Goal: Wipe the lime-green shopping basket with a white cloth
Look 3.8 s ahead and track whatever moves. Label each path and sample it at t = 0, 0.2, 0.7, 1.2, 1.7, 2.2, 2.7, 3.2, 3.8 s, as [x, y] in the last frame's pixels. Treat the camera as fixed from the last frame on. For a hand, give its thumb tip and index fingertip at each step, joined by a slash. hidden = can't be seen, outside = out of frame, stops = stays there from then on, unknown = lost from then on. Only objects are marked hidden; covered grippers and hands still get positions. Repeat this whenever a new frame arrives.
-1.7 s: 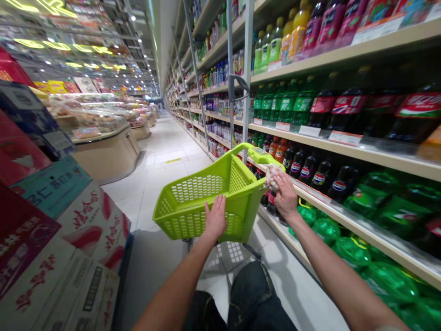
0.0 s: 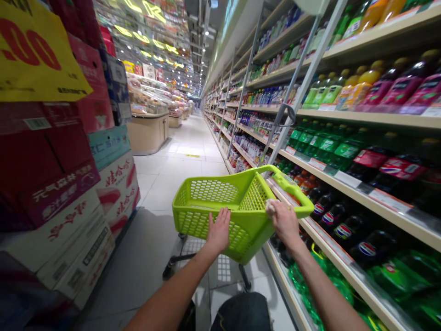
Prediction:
lime-green wheeled shopping basket: [233, 213] [232, 212] [235, 213] [237, 212] [243, 210] [240, 208] [238, 210] [243, 207] [244, 207]
white cloth: [271, 209] [243, 210] [236, 212] [244, 211] [247, 211] [228, 214] [185, 212] [199, 215] hidden
left hand: [224, 235]/[230, 212] [220, 231]/[223, 210] [215, 232]/[218, 211] [211, 233]/[214, 211] [204, 231]/[205, 212] [230, 219]/[228, 211] [180, 217]/[187, 208] [191, 217]/[200, 211] unknown
right hand: [271, 211]/[266, 203] [249, 214]/[242, 207] [241, 215]/[234, 209] [248, 216]/[242, 208] [252, 218]/[245, 209] [233, 221]/[230, 210] [239, 222]/[235, 210] stops

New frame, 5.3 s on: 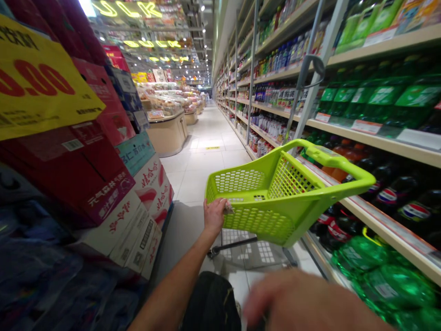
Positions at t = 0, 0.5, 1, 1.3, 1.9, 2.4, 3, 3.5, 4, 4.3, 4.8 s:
lime-green wheeled shopping basket: [267, 195] [267, 198] [267, 196] [267, 194] [267, 195] [270, 200] [255, 194] [248, 191] [242, 190] [243, 191] [247, 196]
white cloth: [227, 207] [234, 208] [224, 209] [253, 203] [245, 202] [222, 209] [243, 227] [243, 225] [229, 222] [250, 225] [233, 226]
left hand: [222, 207]/[228, 201] [226, 208]/[233, 201] [217, 210]/[224, 200] [243, 206]/[251, 198] [241, 203]/[246, 196] [216, 208]/[222, 206] [239, 230]/[244, 222] [231, 227]/[238, 221] [223, 225]/[232, 217] [236, 229]/[245, 223] [228, 227]/[237, 220]

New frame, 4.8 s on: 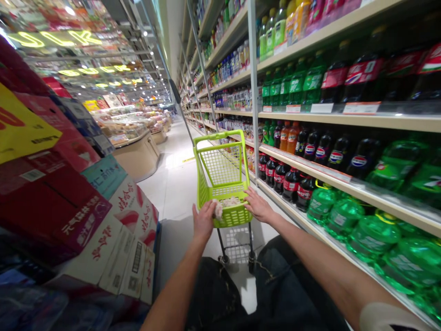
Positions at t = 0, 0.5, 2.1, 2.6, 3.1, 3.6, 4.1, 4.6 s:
white cloth: [218, 210] [227, 206] [220, 227] [226, 217] [236, 214] [245, 212] [253, 218] [238, 223]
left hand: [213, 211]/[219, 204] [228, 214]/[227, 202] unknown
right hand: [245, 205]/[243, 203] [236, 224]/[230, 207] [223, 236]/[219, 236] [233, 234]/[225, 232] unknown

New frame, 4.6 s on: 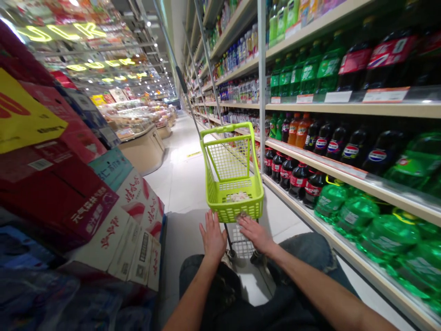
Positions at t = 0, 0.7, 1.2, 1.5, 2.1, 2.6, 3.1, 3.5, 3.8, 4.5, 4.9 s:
white cloth: [242, 217] [220, 211] [240, 218] [247, 206] [258, 219] [257, 205] [242, 199] [234, 205] [257, 198] [238, 202] [255, 195]
left hand: [220, 229]/[215, 212] [221, 234]/[213, 216] [233, 231]/[228, 212] [242, 231]/[238, 212] [247, 230]/[242, 211] [226, 223]/[220, 205] [220, 220]/[217, 203] [231, 220]/[225, 203] [231, 220]/[228, 203] stops
right hand: [242, 229]/[236, 227] [229, 229]/[220, 229] [245, 229]/[239, 228] [254, 224]/[246, 222] [264, 228]/[254, 226] [270, 223]/[257, 216] [249, 208]/[238, 204] [233, 217]/[229, 206] [260, 204]/[253, 195] [250, 210]/[239, 202] [259, 204]/[250, 196]

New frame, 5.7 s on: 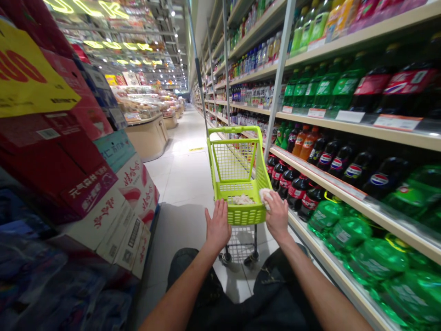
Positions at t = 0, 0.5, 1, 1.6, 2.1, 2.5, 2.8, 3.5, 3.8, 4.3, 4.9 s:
white cloth: [265, 196] [268, 196] [249, 205] [233, 203] [232, 200] [223, 199] [233, 200] [233, 200] [228, 201] [216, 197] [238, 198]
left hand: [227, 224]/[227, 203] [228, 223]/[228, 203] [253, 209]/[250, 199] [234, 206]/[236, 199] [230, 204]/[235, 196] [225, 204]/[230, 197] [232, 204]/[236, 197] [231, 205]/[234, 197] [229, 204]/[232, 198] [219, 202]/[221, 196] [234, 204]/[239, 197]
right hand: [265, 209]/[258, 200] [267, 210]/[261, 201] [249, 213]/[249, 194] [257, 212]/[256, 193] [252, 208]/[253, 191] [250, 207]/[251, 190] stops

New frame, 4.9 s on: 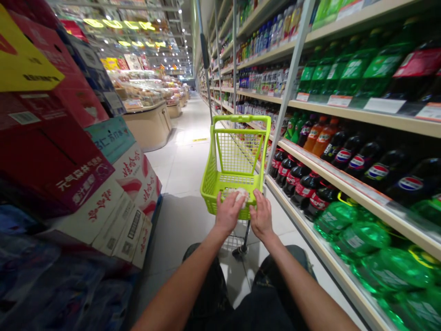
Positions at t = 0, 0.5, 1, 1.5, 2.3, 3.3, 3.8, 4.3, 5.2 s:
lime-green wheeled shopping basket: [236, 170] [236, 170] [235, 171] [232, 170] [235, 173] [220, 167] [220, 167] [223, 171] [224, 173]
white cloth: [241, 197] [244, 194] [247, 195] [242, 200] [250, 201] [241, 191] [230, 186] [250, 193] [199, 169]
left hand: [237, 203]/[242, 196] [239, 205]/[244, 196] [244, 205]/[249, 197] [236, 203]/[241, 197] [248, 206]/[250, 199] [237, 194]/[243, 192] [226, 186]/[232, 184] [246, 196]/[249, 194] [194, 173]/[200, 167]
right hand: [253, 206]/[254, 191] [253, 206]/[254, 191] [252, 207]/[251, 193] [249, 207]/[247, 197] [266, 194]/[267, 186] [259, 197]/[253, 194] [258, 200]/[251, 201] [271, 200]/[267, 200] [264, 196]/[265, 188]

